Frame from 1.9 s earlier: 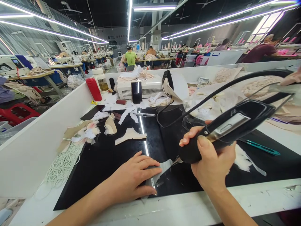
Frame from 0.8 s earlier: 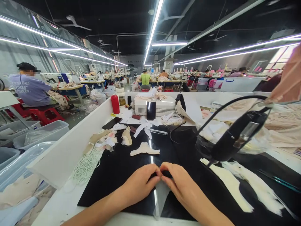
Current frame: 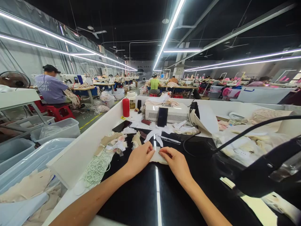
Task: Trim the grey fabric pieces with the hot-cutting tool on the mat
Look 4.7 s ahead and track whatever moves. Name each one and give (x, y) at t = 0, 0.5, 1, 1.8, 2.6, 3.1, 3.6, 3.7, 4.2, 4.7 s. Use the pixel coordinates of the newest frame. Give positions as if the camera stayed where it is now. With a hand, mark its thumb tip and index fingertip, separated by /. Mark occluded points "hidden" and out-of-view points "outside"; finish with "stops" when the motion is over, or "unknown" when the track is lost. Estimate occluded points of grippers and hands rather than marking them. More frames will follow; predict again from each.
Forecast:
sheer grey fabric piece: (157, 153) (156, 156) (161, 158) stops
sheer grey fabric piece: hidden hidden hidden outside outside outside outside outside (184, 212) (200, 217)
left hand: (154, 152)/(152, 152) (151, 156)/(150, 158) (159, 158)/(158, 160) outside outside (269, 225)/outside (202, 210)/(191, 207) (191, 205)/(182, 203) (169, 188)/(171, 188) (166, 177)/(163, 178)
right hand: (159, 151)/(160, 153) (158, 155)/(158, 155) (234, 210)/(226, 214) outside outside outside outside/(207, 225) outside/(201, 222) (195, 215)/(185, 208) (279, 217)/(268, 212)

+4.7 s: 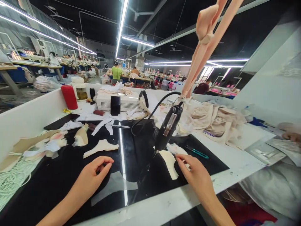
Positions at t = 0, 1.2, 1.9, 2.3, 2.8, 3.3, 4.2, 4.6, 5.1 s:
narrow sheer grey fabric strip: hidden (185, 146) (152, 178) (132, 187) (134, 187) (132, 188) (133, 197) (135, 185) (122, 190)
left hand: (112, 163)/(112, 164) (112, 164)/(111, 164) (126, 174)/(127, 176) (137, 181)/(130, 188) (125, 173)/(114, 184) (121, 173)/(112, 186) (123, 192)/(120, 192) (137, 193)/(133, 176) (132, 186)/(123, 195)
right hand: (177, 159)/(174, 159) (185, 148)/(186, 146) (152, 170)/(150, 176) (136, 186)/(133, 177) (148, 188)/(152, 201) (147, 190)/(152, 204) (143, 201)/(144, 179) (132, 188)/(133, 196) (147, 181)/(144, 173)

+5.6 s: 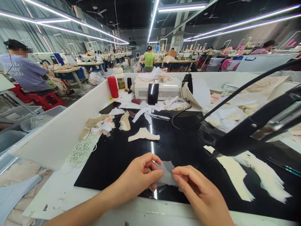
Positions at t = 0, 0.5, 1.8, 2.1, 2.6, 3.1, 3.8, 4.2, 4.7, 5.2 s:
black hot-cutting tool: (261, 129) (261, 129) (261, 129) (261, 129) (261, 129) (238, 129) (211, 129) (211, 129) (204, 128) (200, 129)
sheer grey fabric piece: (168, 180) (159, 174) (162, 168) (162, 168) (167, 176) (170, 178) stops
narrow sheer grey fabric strip: (166, 172) (161, 170) (163, 167) (163, 168) (168, 174) (172, 178) hidden hidden hidden hidden
left hand: (165, 172)/(161, 167) (153, 173)/(152, 177) (160, 179)/(163, 181) (161, 182)/(164, 179) (160, 184)/(164, 179) (160, 182)/(164, 179) (164, 183)/(166, 182) (163, 182)/(165, 181) (167, 184)/(166, 181) (166, 183)/(166, 180)
right hand: (174, 174)/(171, 177) (169, 175)/(162, 171) (168, 177)/(163, 175) (168, 178)/(163, 174) (181, 178)/(175, 170) unknown

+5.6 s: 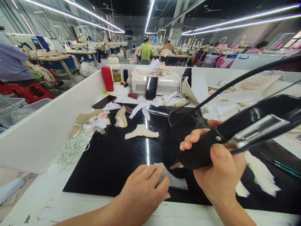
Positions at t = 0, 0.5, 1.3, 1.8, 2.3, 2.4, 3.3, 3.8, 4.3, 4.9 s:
black hot-cutting tool: (240, 132) (274, 153) (277, 160) (276, 157) (276, 158) (275, 158) (276, 149) (215, 139) (201, 137) (198, 141)
sheer grey fabric piece: (169, 178) (170, 179) (158, 173) (159, 173) (159, 173) (159, 173) (162, 168) (154, 172) (153, 176) (151, 178)
left hand: (171, 189)/(166, 179) (169, 187)/(167, 178) (179, 200)/(178, 186) (179, 201)/(179, 188) (180, 201)/(180, 189) (180, 201)/(180, 189) (176, 197)/(179, 182) (141, 178)/(144, 172) (144, 180)/(143, 177) (139, 187)/(143, 180)
right hand: (207, 141)/(208, 125) (239, 162)/(232, 141) (242, 172)/(234, 148) (248, 169)/(239, 146) (239, 167)/(236, 146) (238, 165)/(235, 146) (229, 165)/(232, 145) (178, 151)/(186, 135) (163, 150)/(174, 134) (161, 153)/(171, 137)

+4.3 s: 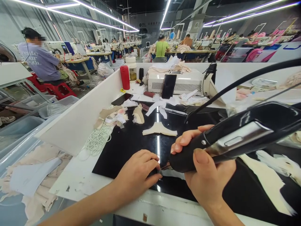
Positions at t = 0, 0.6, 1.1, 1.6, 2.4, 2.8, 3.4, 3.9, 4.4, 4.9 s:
black hot-cutting tool: (233, 137) (228, 140) (225, 139) (226, 146) (267, 140) (251, 137) (251, 145) (248, 154) (285, 140) (274, 135)
sheer grey fabric piece: (169, 173) (168, 174) (168, 174) (164, 174) (179, 175) (178, 175) (177, 177) (170, 179) (176, 167) (172, 169)
left hand: (160, 175)/(159, 172) (156, 180)/(160, 175) (156, 180)/(160, 176) (156, 178)/(159, 172) (169, 187)/(179, 166) (172, 198)/(180, 166) (171, 201)/(180, 163) (171, 200)/(184, 162) (163, 175)/(162, 170) (176, 179)/(178, 158)
right hand: (191, 145)/(200, 131) (189, 147)/(198, 133) (186, 144)/(194, 134) (187, 151)/(194, 139) (222, 143)/(229, 132) (209, 140)/(219, 129) (208, 148)/(216, 135) (202, 159)/(207, 142) (231, 151)/(240, 124) (224, 135)/(235, 126)

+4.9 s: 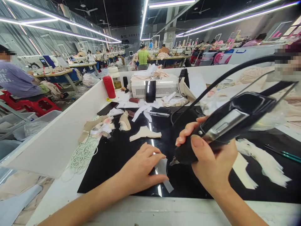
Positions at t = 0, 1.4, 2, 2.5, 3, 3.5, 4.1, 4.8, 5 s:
black hot-cutting tool: (221, 127) (225, 137) (233, 150) (240, 145) (234, 138) (230, 143) (234, 140) (227, 155) (231, 154)
sheer grey fabric piece: (162, 171) (162, 175) (162, 174) (168, 166) (170, 171) stops
left hand: (167, 180)/(166, 159) (170, 196)/(167, 160) (170, 194)/(168, 160) (162, 172)/(166, 166) (165, 180)/(170, 173) (166, 181)/(171, 173) (164, 189)/(172, 179) (163, 191)/(173, 179) (162, 192)/(172, 180)
right hand: (189, 133)/(199, 123) (191, 143)/(198, 132) (200, 159)/(204, 141) (205, 147)/(215, 135) (196, 142)/(206, 131) (192, 148)/(202, 136) (197, 144)/(207, 133) (190, 161)/(198, 146) (191, 159)/(198, 145)

